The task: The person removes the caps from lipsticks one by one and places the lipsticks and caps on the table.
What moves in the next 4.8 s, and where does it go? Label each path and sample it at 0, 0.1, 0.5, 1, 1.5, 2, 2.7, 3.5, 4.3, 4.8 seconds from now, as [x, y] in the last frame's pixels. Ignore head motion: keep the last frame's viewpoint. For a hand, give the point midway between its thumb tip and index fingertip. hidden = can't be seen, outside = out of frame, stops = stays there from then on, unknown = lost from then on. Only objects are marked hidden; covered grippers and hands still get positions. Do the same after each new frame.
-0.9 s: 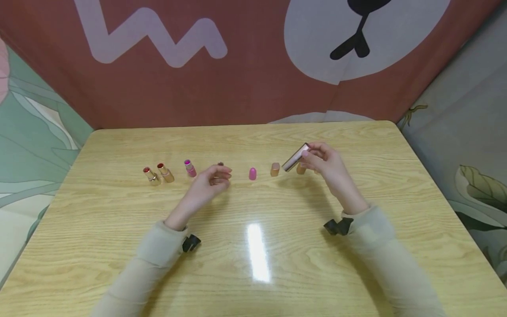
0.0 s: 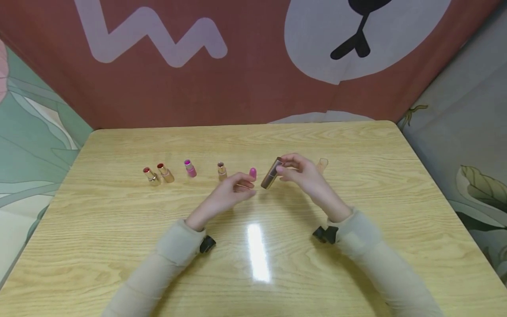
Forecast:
slim gold lipstick tube: [268, 180] [265, 183] [262, 184] [257, 188] [256, 189] [255, 186] [255, 188] [255, 187] [249, 182] [236, 175]
gold lipstick cap: [276, 166] [273, 167] [267, 171] [262, 173] [261, 172] [261, 170] [263, 172] [265, 170] [278, 159] [288, 155]
left hand: [257, 187] [259, 186] [263, 187] [263, 186] [262, 184] [261, 180] [262, 182] [261, 182] [253, 177] [240, 171]
right hand: [281, 164] [278, 166] [272, 169] [266, 170] [264, 170] [264, 169] [267, 170] [268, 169] [282, 157] [292, 152]

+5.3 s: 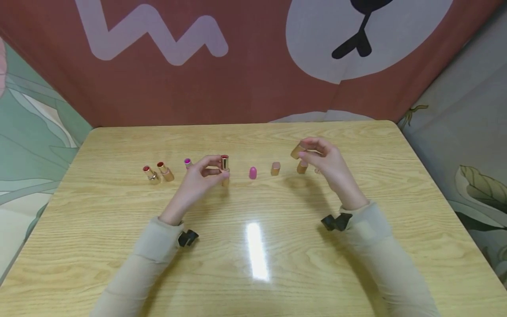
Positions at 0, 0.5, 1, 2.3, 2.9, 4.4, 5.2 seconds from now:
slim gold lipstick tube: [225, 170] [211, 166] [197, 162] [134, 154] [122, 158] [125, 173] [134, 176]
gold lipstick cap: [299, 150] [308, 148] [317, 146] [338, 150] [339, 156] [343, 162] [342, 163]
left hand: [228, 166] [215, 163] [199, 157] [136, 151] [123, 155] [125, 169] [136, 170]
right hand: [302, 147] [312, 145] [320, 143] [340, 148] [342, 152] [346, 158] [345, 159]

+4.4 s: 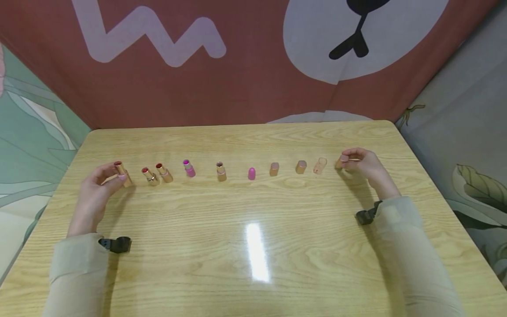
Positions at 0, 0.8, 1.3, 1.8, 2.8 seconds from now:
slim gold lipstick tube: [124, 174] [133, 177] [137, 179] stops
left hand: [124, 171] [134, 172] [140, 173] stops

